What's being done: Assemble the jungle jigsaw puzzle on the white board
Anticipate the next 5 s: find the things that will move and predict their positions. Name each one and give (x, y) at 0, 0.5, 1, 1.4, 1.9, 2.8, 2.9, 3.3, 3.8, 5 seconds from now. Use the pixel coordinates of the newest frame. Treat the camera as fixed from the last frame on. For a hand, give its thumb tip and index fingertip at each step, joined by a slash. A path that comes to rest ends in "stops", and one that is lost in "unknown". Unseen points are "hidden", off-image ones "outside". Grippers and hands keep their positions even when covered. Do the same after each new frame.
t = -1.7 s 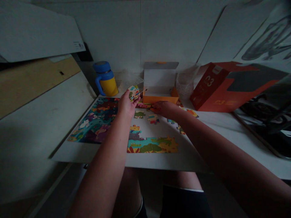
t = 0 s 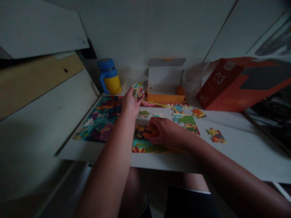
stack of jigsaw pieces: (138, 91) (138, 91) (137, 91) (136, 91) (136, 92) (137, 92) (137, 91) (142, 93) (157, 100) (141, 91)
orange tiger jigsaw section: (145, 132) (152, 142) (144, 130) (146, 130) (143, 127) (145, 124) stops
left hand: (132, 87)/(135, 87) (133, 87)/(135, 86) (131, 87)/(134, 86) (131, 87)/(134, 85) (130, 87)/(134, 86) (131, 87)/(133, 86) (131, 87)/(133, 86) (138, 87)/(139, 88) (162, 96)/(159, 97) (139, 89)/(138, 89)
right hand: (152, 139)/(152, 130) (159, 148)/(160, 140) (145, 137)/(145, 129) (147, 137)/(147, 129) (146, 129)/(142, 127) (153, 128)/(151, 121) (155, 128)/(151, 123) (157, 112)/(156, 112) (162, 102)/(166, 104) (144, 117)/(145, 108)

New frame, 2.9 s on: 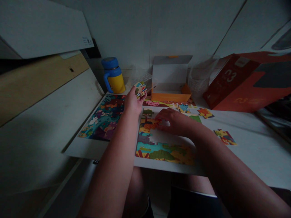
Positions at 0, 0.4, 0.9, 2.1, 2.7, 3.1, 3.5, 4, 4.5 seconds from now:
stack of jigsaw pieces: (141, 90) (146, 91) (161, 99) (145, 90) (146, 91) (146, 90) (147, 90) (154, 94) (148, 91)
left hand: (135, 86)/(137, 85) (142, 86)/(143, 87) (167, 95)/(163, 96) (143, 87)/(142, 88) (144, 87)/(142, 88) (144, 86)/(142, 88) (147, 86)/(143, 88) (158, 92)/(153, 91) (153, 89)/(148, 89)
right hand: (159, 128)/(155, 122) (161, 111)/(160, 111) (167, 101)/(171, 103) (147, 116)/(149, 107) (148, 112)/(149, 107) (147, 114)/(148, 109) (150, 110)/(150, 109) (159, 94)/(163, 92) (161, 95)/(164, 94)

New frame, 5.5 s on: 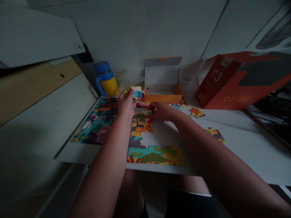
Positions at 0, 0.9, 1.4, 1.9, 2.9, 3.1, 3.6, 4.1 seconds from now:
stack of jigsaw pieces: (134, 93) (136, 93) (138, 92) (137, 92) (140, 94) (140, 95) (144, 98) (147, 98)
rainbow jigsaw piece: (165, 117) (165, 117) (165, 117) (165, 117) (157, 117) (156, 117) (154, 117) (153, 118)
cream and blue elephant jigsaw piece: (138, 93) (139, 92) (141, 92) (141, 92) (144, 94) (144, 95) (148, 98) (150, 99)
left hand: (134, 88)/(130, 90) (136, 87)/(132, 90) (137, 86)/(133, 90) (136, 86)/(132, 89) (141, 89)/(137, 92) (141, 90)/(137, 92) (145, 93)/(142, 95) (147, 94)/(144, 95)

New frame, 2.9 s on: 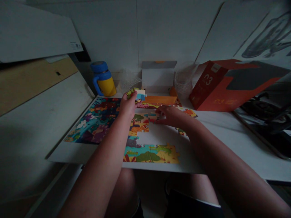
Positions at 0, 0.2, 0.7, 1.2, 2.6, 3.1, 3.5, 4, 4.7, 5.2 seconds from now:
stack of jigsaw pieces: (137, 95) (137, 95) (141, 99) (143, 99) (140, 97) (146, 99) (150, 101) (142, 99) (144, 99) (147, 101)
cream and blue elephant jigsaw piece: (141, 95) (141, 95) (144, 99) (146, 100) (144, 98) (149, 101) (158, 103) (160, 114) (159, 116) (160, 117)
left hand: (138, 90)/(134, 92) (138, 90)/(134, 92) (142, 94)/(139, 95) (143, 95)/(141, 96) (142, 93)/(139, 95) (148, 96)/(144, 96) (153, 97)/(151, 98) (140, 92)/(138, 95) (143, 94)/(141, 96) (146, 96)/(145, 97)
right hand: (155, 122)/(156, 115) (153, 122)/(152, 115) (153, 121)/(148, 116) (156, 119)/(150, 117) unknown

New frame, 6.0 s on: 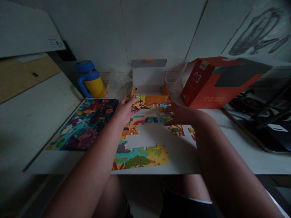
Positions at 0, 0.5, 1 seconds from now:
right hand: (166, 125)/(165, 114) (163, 125)/(160, 113) (160, 122)/(157, 115)

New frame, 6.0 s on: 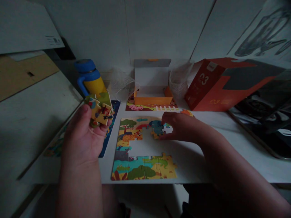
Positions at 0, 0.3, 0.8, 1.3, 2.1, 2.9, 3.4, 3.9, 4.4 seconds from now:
stack of jigsaw pieces: (100, 110) (106, 113) (120, 118) (140, 125) (136, 124) (126, 116) stops
yellow patterned jigsaw piece: hidden hidden hidden hidden (145, 124) (156, 111) (147, 130) (146, 133) (146, 134)
left hand: (88, 104)/(91, 104) (98, 107)/(99, 108) (116, 112)/(113, 109) (143, 125)/(140, 118) (141, 124)/(140, 119) (125, 115)/(122, 114) stops
right hand: (161, 138)/(163, 127) (161, 139)/(163, 128) (158, 139)/(156, 128) (146, 133)/(150, 126) (150, 125)/(150, 117) (161, 112)/(158, 105) (151, 133)/(148, 125) (151, 135)/(148, 126) (152, 133)/(151, 126)

